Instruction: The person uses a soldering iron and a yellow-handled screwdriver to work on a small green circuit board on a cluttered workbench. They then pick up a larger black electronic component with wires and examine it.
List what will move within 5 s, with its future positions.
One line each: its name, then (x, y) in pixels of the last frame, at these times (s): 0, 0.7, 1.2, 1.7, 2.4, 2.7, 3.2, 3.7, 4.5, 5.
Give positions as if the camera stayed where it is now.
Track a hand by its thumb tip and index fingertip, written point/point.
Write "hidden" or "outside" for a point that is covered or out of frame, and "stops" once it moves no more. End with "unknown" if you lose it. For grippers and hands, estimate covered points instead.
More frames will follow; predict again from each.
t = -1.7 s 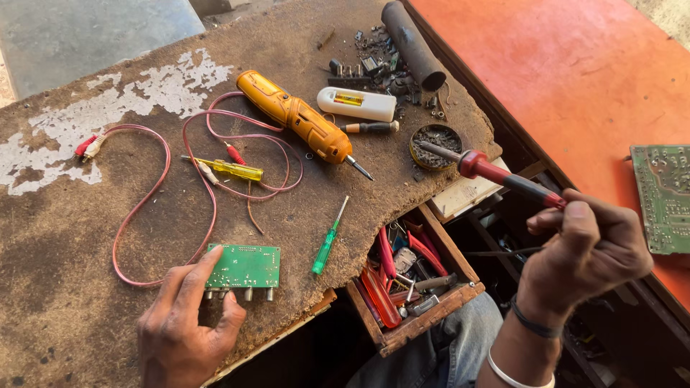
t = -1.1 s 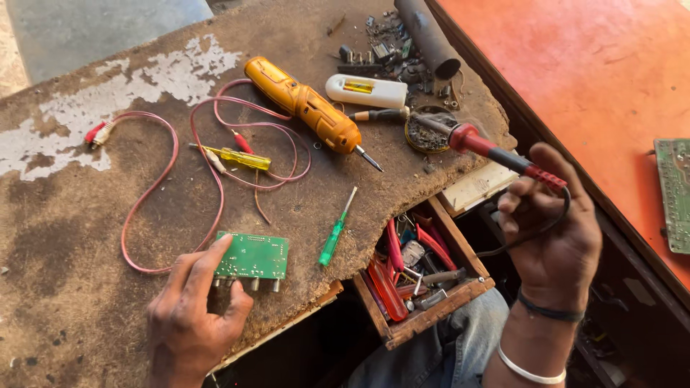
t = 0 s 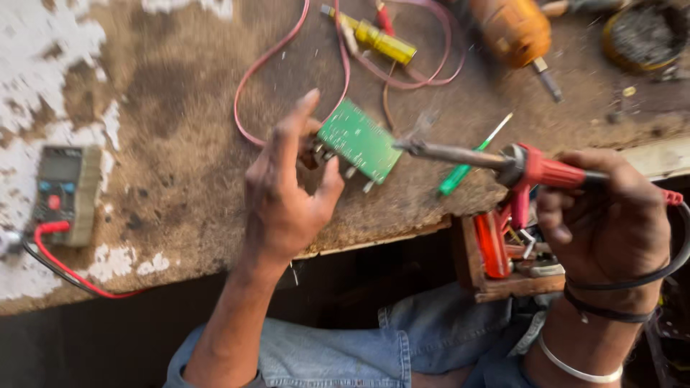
small green circuit board: (359, 142) (365, 139) (363, 158) (363, 169) (359, 164) (365, 171) (375, 171) (384, 159) stops
red-handled soldering iron: (539, 169) (527, 165) (511, 169) (542, 174) outside outside (676, 116) (526, 177) (526, 170) (519, 172)
left hand: (336, 159)/(311, 91) (347, 162)/(306, 80) (343, 157)/(301, 73) (338, 152)/(318, 84) (332, 145)/(318, 87) (339, 147)/(326, 86) (351, 161)/(339, 102) (360, 165)/(341, 103) (360, 161)/(357, 114) (362, 163)/(358, 123)
right hand: (635, 178)/(577, 166) (605, 171)/(557, 163) (595, 174)/(539, 168) (616, 174)/(559, 165) outside outside (633, 191)/(608, 188) (572, 179)/(543, 178) (564, 177)/(541, 169) (560, 179)/(535, 170)

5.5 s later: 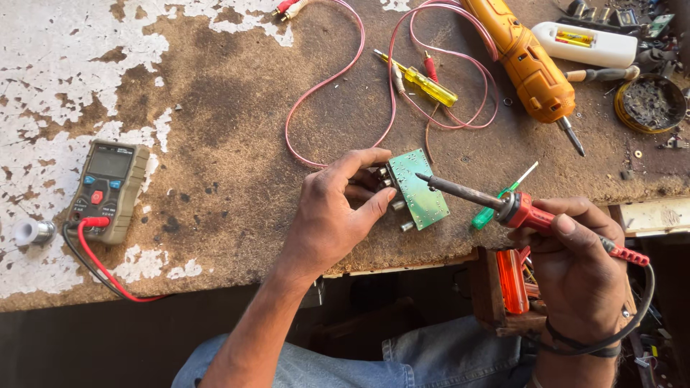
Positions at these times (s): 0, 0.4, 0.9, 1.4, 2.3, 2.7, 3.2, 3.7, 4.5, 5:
small green circuit board: (417, 190) (422, 196) (420, 197) (417, 198) (413, 197) (405, 173) (400, 168) (401, 170) (399, 183) (424, 189)
red-handled soldering iron: (526, 213) (528, 213) (532, 207) (526, 207) (521, 206) (529, 205) (531, 201) (535, 208) (548, 193) outside
left hand: (395, 194)/(391, 154) (397, 202)/(393, 167) (401, 198)/(395, 164) (398, 194)/(396, 161) (394, 185)/(397, 154) (405, 189)/(409, 166) (402, 194)/(400, 148) (399, 198)/(394, 147) (386, 200)/(395, 177) (426, 228)/(447, 180)
right hand: (564, 225)/(543, 215) (567, 222)/(543, 211) (568, 218)/(545, 205) (561, 215)/(541, 200) (556, 216)/(538, 200) (565, 212)/(543, 201) (568, 211)/(548, 200) (572, 228)/(551, 211) (585, 208)/(571, 194) outside

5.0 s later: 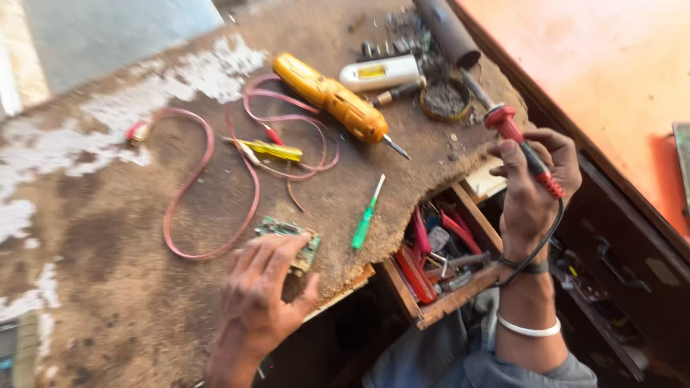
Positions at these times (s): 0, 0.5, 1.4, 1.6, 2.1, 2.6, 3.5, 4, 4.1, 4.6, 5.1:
small green circuit board: (293, 241) (300, 260) (301, 269) (302, 264) (299, 264) (292, 242) stops
red-handled soldering iron: (506, 125) (492, 110) (456, 116) stops
yellow-handled screwdriver: (270, 149) (270, 149) (270, 149) (270, 149) (287, 154) (298, 202) (298, 207) (296, 228) stops
left hand: (313, 271)/(305, 228) (327, 286)/(303, 247) (318, 292)/(296, 248) (318, 286)/(293, 243) (319, 286)/(290, 243) (315, 267)/(282, 228) stops
right hand: (509, 136)/(530, 133) (492, 124)/(505, 114) (340, 235)/(334, 206) (322, 220)/(306, 195) (300, 158)/(303, 144) (297, 213)/(296, 179) (287, 227)/(301, 178) (283, 248)/(287, 214) (286, 249)/(289, 215) (283, 247)/(283, 214) (288, 247)/(275, 214)

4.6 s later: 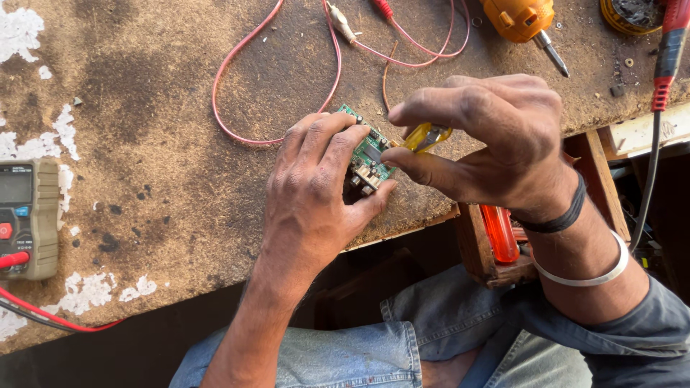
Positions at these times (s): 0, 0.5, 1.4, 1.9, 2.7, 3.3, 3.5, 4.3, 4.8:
small green circuit board: (370, 151) (369, 151) (335, 181) (374, 140) (384, 140) (383, 143) (386, 142) (381, 145) (379, 144)
yellow-handled screwdriver: (423, 137) (420, 142) (413, 150) (475, 122) (442, 121) (438, 111) (446, 104) (430, 135) (428, 134)
left hand: (393, 191)/(366, 129) (393, 190)/(365, 130) (375, 171)/(358, 106) (385, 170)/(366, 100) (400, 178)/(379, 116) (401, 179)/(379, 117) (402, 181)/(381, 115) (398, 180)/(378, 119) (398, 180)/(376, 120)
right hand: (380, 162)/(406, 113) (387, 164)/(395, 110) (391, 162)/(386, 118) (456, 159)/(453, 113) (441, 134)/(461, 98) (446, 98)/(464, 66) (457, 80)/(471, 47) (428, 140)/(452, 116) (418, 140)/(426, 108)

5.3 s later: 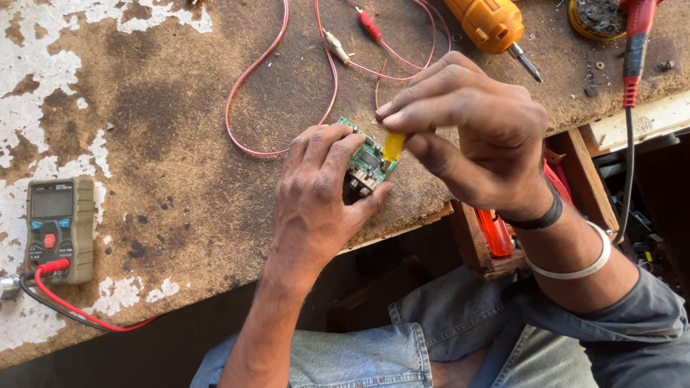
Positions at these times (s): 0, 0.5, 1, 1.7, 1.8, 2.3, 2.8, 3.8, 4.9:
yellow-handled screwdriver: (394, 144) (397, 145) (397, 145) (404, 136) (406, 135) (400, 136) (397, 146) (390, 140) (442, 117)
left hand: (389, 191)/(362, 138) (389, 192)/(363, 137) (390, 190)/(364, 135) (390, 192)/(365, 137) (389, 192)/(365, 137) (390, 191)/(364, 137) (393, 180)/(380, 149) (397, 174)/(376, 142) (394, 175)/(388, 162)
right hand: (404, 148)/(398, 131) (402, 147)/(405, 126) (400, 140)/(406, 120) (402, 143)/(419, 121) (406, 135)/(422, 116) (408, 136)/(419, 122) (397, 153)/(410, 131) (400, 149)/(396, 117) (470, 98)/(443, 73)

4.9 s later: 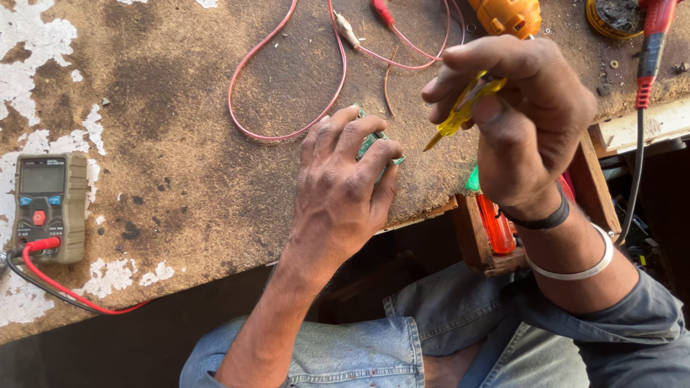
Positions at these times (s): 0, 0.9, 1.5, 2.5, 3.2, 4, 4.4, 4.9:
small green circuit board: (373, 145) (374, 146) (364, 138) (356, 147) stops
yellow-handled screwdriver: (460, 111) (433, 117) (425, 125) (468, 119) (415, 141) (425, 119) (426, 117) (447, 96)
left hand: (401, 169)/(396, 155) (393, 174)/(393, 123) (397, 168)/(395, 143) (376, 145)/(365, 136) (352, 141)/(326, 98) (368, 140)/(360, 129) (369, 139)/(360, 130) (353, 128)/(340, 102)
right hand: (492, 93)/(465, 65) (457, 98)/(435, 66) (449, 111)/(425, 81) (478, 87)/(449, 70) (366, 142)/(366, 128) (378, 130)/(377, 129) (379, 134)/(376, 127) (403, 98)/(408, 88)

